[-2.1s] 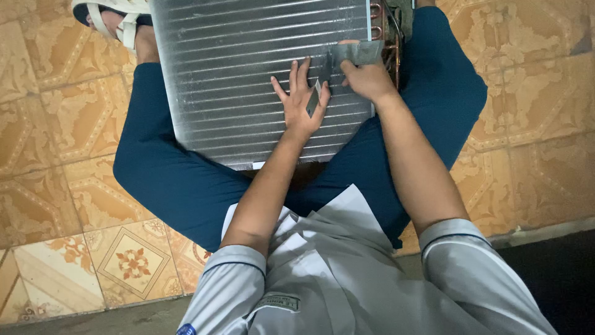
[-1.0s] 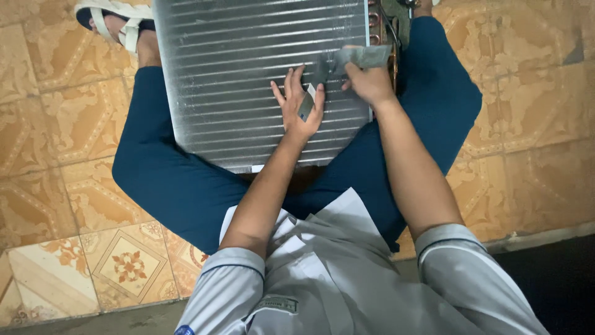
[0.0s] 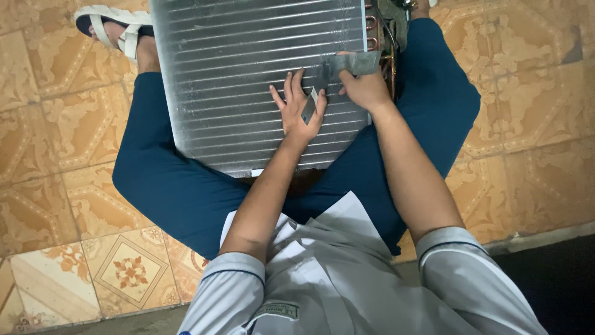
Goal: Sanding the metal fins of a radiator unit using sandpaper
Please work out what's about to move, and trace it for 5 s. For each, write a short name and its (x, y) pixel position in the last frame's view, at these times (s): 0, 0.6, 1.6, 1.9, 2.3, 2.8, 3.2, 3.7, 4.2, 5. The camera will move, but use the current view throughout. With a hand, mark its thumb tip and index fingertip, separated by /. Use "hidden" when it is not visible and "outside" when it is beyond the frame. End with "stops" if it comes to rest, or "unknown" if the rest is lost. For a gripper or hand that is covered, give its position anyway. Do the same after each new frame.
gray metal strip with white band: (314, 95) (319, 98) (315, 95) (315, 96) (314, 95) (292, 125) (255, 118) (258, 122) stops
plain gray metal scraper strip: (354, 64) (357, 66) (365, 60) (362, 62) (365, 59) (408, 63) (306, 129) (298, 121) stops
left hand: (323, 94)/(300, 73) (326, 96)/(320, 104) (322, 94)/(314, 84) (321, 95)/(315, 87) (320, 95)/(315, 85) (298, 119)/(282, 95) (260, 137)/(247, 96) (255, 136)/(252, 101) stops
right hand: (345, 75)/(337, 57) (338, 71)/(332, 78) (352, 68)/(350, 48) (350, 70)/(349, 51) (353, 68)/(351, 50) (389, 71)/(389, 51) (302, 132)/(299, 123) (301, 135)/(311, 136) stops

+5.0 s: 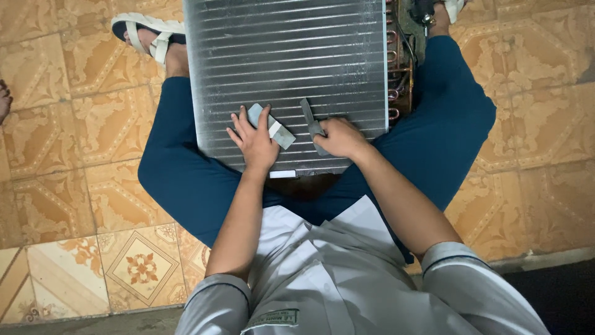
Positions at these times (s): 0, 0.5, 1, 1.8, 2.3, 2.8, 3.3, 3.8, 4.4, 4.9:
gray metal strip with white band: (273, 128) (274, 127) (261, 125) (326, 88) (334, 90) (330, 88) (338, 91) stops
plain gray metal scraper strip: (313, 127) (314, 126) (368, 63) (397, 62) (387, 65) (385, 64) (382, 65) (381, 66) (380, 67) (376, 69)
left hand: (271, 142)/(269, 107) (270, 142)/(269, 108) (265, 118)/(264, 98) (339, 87)/(336, 65) (341, 90)/(340, 72) (338, 85)/(335, 70) (347, 92)/(343, 79) stops
right hand: (316, 139)/(323, 140) (315, 139)/(324, 142) (358, 84)/(374, 105) (383, 63)/(395, 51) (377, 74)/(379, 51) (376, 74)/(379, 48) (370, 72)/(374, 46) (371, 77)/(372, 50) stops

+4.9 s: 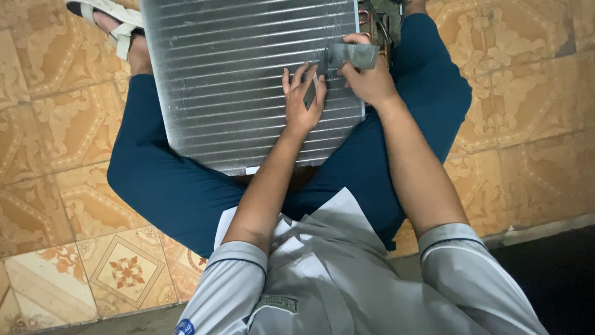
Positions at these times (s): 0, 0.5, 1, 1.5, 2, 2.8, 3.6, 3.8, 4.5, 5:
gray metal strip with white band: (315, 80) (314, 81) (315, 80) (317, 80) (319, 80) (317, 78) (295, 70) (306, 73) (311, 78) (315, 78)
plain gray metal scraper strip: (353, 56) (354, 56) (354, 56) (359, 56) (356, 58) (355, 58) (372, 43) (363, 46) (357, 52) (356, 52)
left hand: (323, 81)/(320, 70) (323, 81)/(318, 71) (324, 81)/(318, 68) (325, 82)/(320, 72) (324, 82)/(319, 72) (324, 77)/(325, 87) (304, 68)/(304, 54) (313, 73)/(310, 60) (320, 78)/(311, 64) (324, 80)/(320, 73)
right hand: (347, 68)/(344, 39) (347, 68)/(343, 43) (345, 66)/(344, 43) (352, 67)/(346, 63) (348, 69)/(343, 65) (345, 69)/(341, 66) (364, 54)/(358, 52) (357, 57)/(354, 51) (351, 64)/(347, 46) (350, 64)/(344, 45)

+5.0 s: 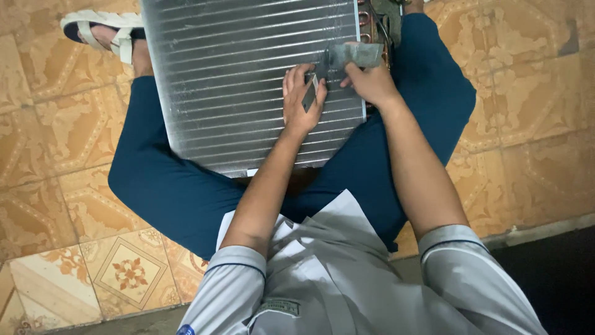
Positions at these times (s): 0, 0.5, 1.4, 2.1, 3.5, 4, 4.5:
plain gray metal scraper strip: (356, 56) (356, 57) (356, 57) (348, 61) (354, 57) (369, 49) (363, 53)
left hand: (324, 83)/(320, 76) (323, 83)/(315, 75) (323, 83)/(314, 69) (324, 82)/(316, 73) (317, 82)/(311, 64) (313, 84)/(306, 68) (318, 86)/(309, 73)
right hand: (350, 68)/(344, 48) (349, 69)/(343, 49) (348, 66)/(348, 39) (343, 74)/(342, 45) (342, 67)/(343, 38) (358, 57)/(359, 34) (353, 61)/(350, 40)

